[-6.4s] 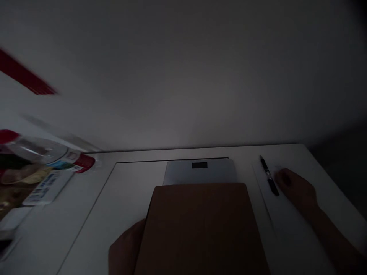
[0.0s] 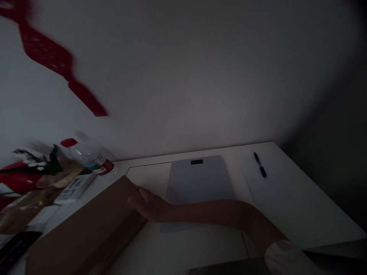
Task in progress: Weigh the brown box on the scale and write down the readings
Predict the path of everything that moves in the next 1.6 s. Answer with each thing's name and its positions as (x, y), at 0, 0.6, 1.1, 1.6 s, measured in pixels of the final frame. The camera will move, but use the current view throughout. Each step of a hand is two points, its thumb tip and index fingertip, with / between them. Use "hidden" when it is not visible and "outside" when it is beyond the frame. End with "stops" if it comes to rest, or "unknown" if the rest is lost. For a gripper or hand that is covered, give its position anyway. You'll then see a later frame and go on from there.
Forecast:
brown cardboard box: (89, 233) (85, 218) (194, 184) (196, 184)
right hand: (120, 201)/(128, 182) (125, 221)/(135, 171) (232, 195)/(228, 173) (234, 197)/(230, 176)

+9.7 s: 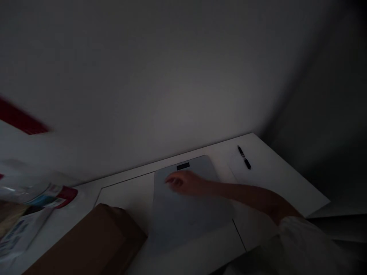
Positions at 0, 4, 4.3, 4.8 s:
brown cardboard box: (92, 248) (92, 248) outside (120, 237)
right hand: (169, 187)/(165, 182) (103, 249)/(121, 210) outside/(100, 215) (199, 254)/(186, 198)

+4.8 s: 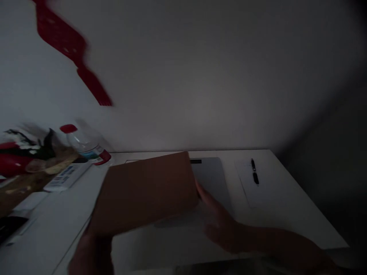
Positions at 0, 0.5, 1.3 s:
brown cardboard box: (146, 193) (194, 179) (195, 179)
right hand: (202, 229)/(199, 183) (234, 212)/(231, 181) (233, 204)/(234, 179)

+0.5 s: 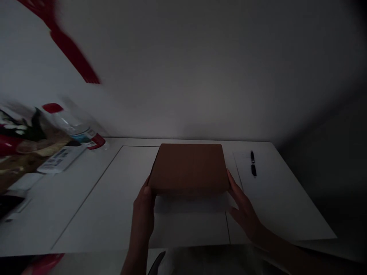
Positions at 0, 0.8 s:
right hand: (229, 204)/(229, 173) (229, 196)/(232, 170)

